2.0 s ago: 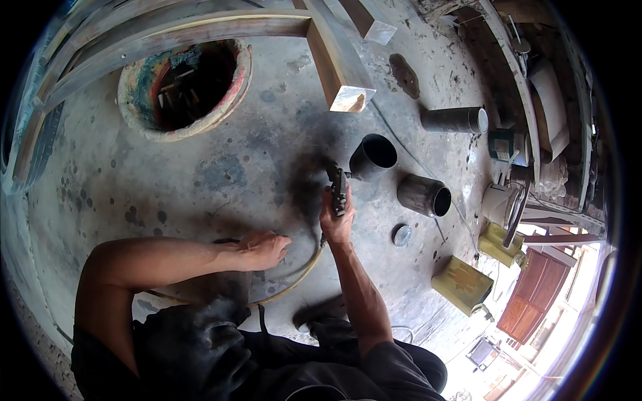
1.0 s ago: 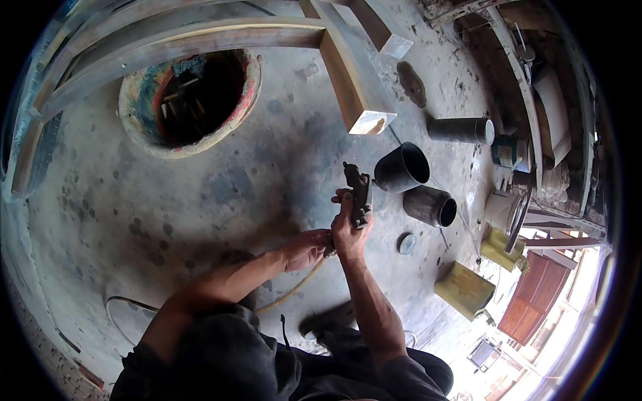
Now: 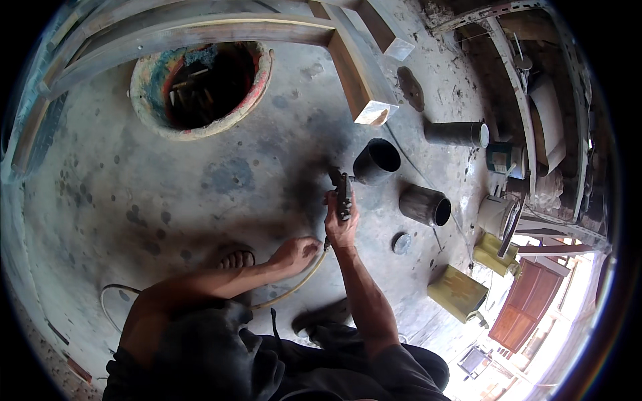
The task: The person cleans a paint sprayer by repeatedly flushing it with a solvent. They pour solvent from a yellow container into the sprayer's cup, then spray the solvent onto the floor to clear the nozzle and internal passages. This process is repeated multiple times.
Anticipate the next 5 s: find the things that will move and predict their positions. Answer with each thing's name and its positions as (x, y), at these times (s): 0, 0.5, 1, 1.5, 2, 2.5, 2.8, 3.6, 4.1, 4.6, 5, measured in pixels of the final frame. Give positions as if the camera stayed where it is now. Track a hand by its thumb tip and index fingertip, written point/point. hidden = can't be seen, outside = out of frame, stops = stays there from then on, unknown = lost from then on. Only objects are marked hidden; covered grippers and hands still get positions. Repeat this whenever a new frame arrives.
left hand: (315, 250)/(319, 247) (311, 275)/(317, 268) (308, 279)/(311, 273) stops

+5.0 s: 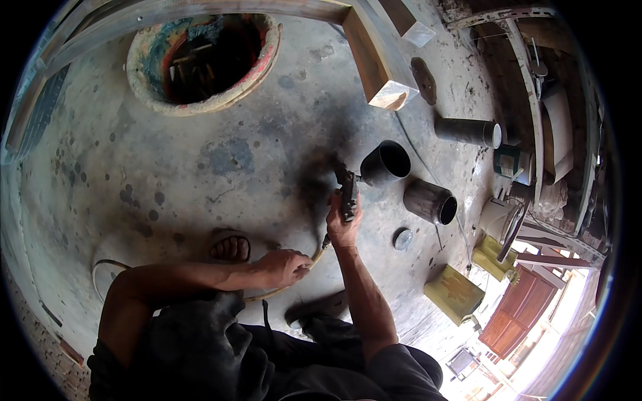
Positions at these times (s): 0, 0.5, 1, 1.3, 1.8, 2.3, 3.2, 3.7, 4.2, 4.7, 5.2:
black spray gun with cup: (350, 185) (350, 187) (350, 186) (349, 186) (361, 182) (352, 180) (358, 182) (340, 174) (350, 174) stops
left hand: (305, 272)/(309, 265) (304, 271)/(309, 263) (305, 269)/(309, 262) (304, 269)/(308, 262) (326, 165)/(330, 172) (334, 156)/(347, 166) (354, 159)/(341, 166) (327, 148)/(327, 149) (338, 158)/(341, 159) (346, 151)/(345, 150) (340, 153)/(340, 154)
right hand: (333, 196)/(345, 180) (335, 195)/(345, 179) (335, 195)/(346, 180) (335, 195)/(345, 180) (348, 193)/(356, 174) (339, 196)/(343, 176) (344, 193)/(355, 174) (326, 188)/(337, 173) (337, 186)/(346, 173) (338, 182)/(349, 167) (335, 185)/(343, 172)

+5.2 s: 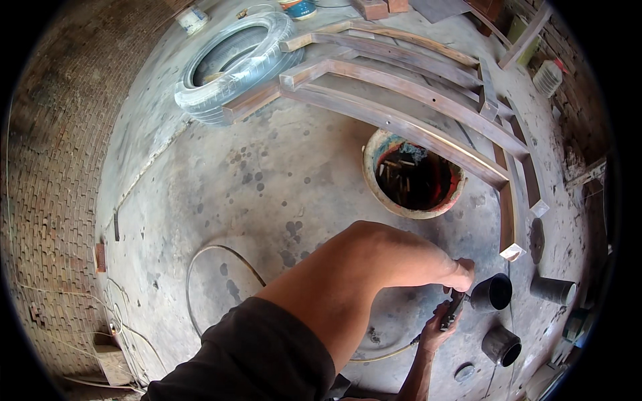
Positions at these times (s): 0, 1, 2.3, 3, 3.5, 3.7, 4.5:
black spray gun with cup: (458, 301) (449, 296) (492, 299) (481, 312) (475, 303) (468, 293) (440, 291)
yellow air hose: (383, 357) (381, 368) (407, 334) (406, 332) (380, 326) (374, 324) (350, 321)
left hand: (458, 283)/(458, 284) (448, 282)/(444, 283) (503, 279)/(498, 267) (506, 297)/(501, 289) (487, 304)/(494, 280) (479, 286)/(486, 256) (432, 306)/(452, 284)
right hand: (445, 305)/(454, 298) (438, 305)/(458, 295) (490, 302)/(488, 290) (489, 314)/(484, 312) (477, 309)/(476, 300) (459, 289)/(457, 281) (399, 299)/(431, 292)

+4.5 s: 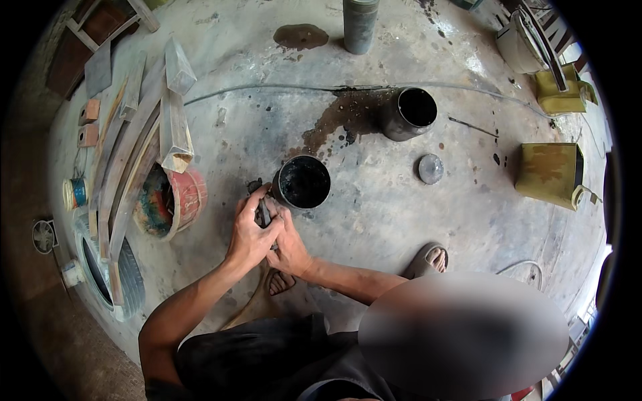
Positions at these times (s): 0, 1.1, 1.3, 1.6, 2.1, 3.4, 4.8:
black spray gun with cup: (269, 204) (281, 190) (267, 183) (286, 187) (302, 179) (317, 185) (319, 193)
yellow air hose: (246, 306) (270, 293) (270, 290) (241, 299) (251, 290) (228, 292) (224, 295)
yellow cut-open solvent can: (550, 173) (550, 173) (550, 173) (549, 175) (549, 189) (392, 240) (394, 256)
left hand: (277, 220)/(265, 188) (287, 204)/(285, 178) (277, 191)/(275, 169) (294, 200)/(286, 167) (302, 195)/(303, 169) (316, 201)/(317, 177) (317, 209)/(320, 185)
right hand: (264, 246)/(265, 214) (502, 196)/(519, 191) (532, 186)/(547, 202) (549, 186)/(554, 182) (557, 208)/(568, 200) (448, 293)/(472, 198) (449, 297)/(467, 191)

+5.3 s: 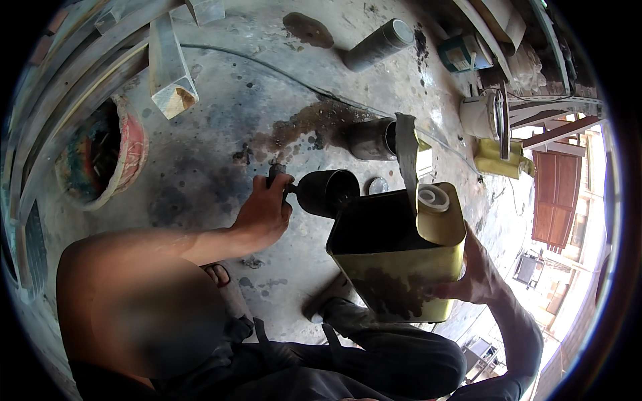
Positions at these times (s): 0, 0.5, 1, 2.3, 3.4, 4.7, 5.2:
black spray gun with cup: (285, 186) (265, 177) (193, 203) (190, 194) (197, 194) (264, 147) (300, 131)
yellow air hose: (168, 287) (177, 285) (202, 297) (186, 302) (187, 302) (232, 249) (271, 255)
yellow cut-open solvent can: (398, 255) (444, 223) (476, 208) (464, 225) stops
left hand: (280, 206)/(288, 181) (255, 196)/(263, 173) (203, 208)/(207, 182) (200, 206)/(202, 185) (204, 206)/(208, 186) (261, 159)/(228, 133) (292, 168)/(283, 147)
right hand: (428, 294)/(439, 210) (453, 254)/(458, 229) (474, 214)/(489, 223) (325, 140)/(325, 111) (313, 155)/(318, 124) (230, 210)/(250, 166) (284, 162)/(294, 137)

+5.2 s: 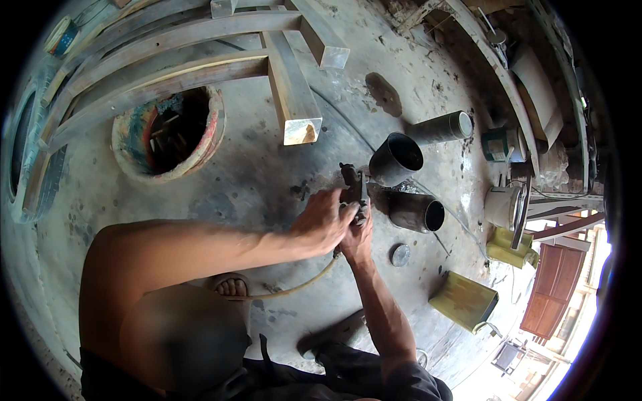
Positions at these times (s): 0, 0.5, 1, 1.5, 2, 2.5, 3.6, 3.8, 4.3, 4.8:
black spray gun with cup: (359, 186) (358, 194) (355, 189) (352, 189) (352, 192) (351, 191) (352, 193) (350, 193) (346, 193) (344, 197)
left hand: (344, 217)/(341, 196) (299, 277)/(300, 266) (297, 290)/(299, 283) (303, 288)/(299, 286) (300, 291)/(300, 286) (298, 289)/(301, 283) (312, 233)/(313, 228) (303, 253)/(305, 247) (303, 247)/(302, 245) (314, 181)/(314, 175)

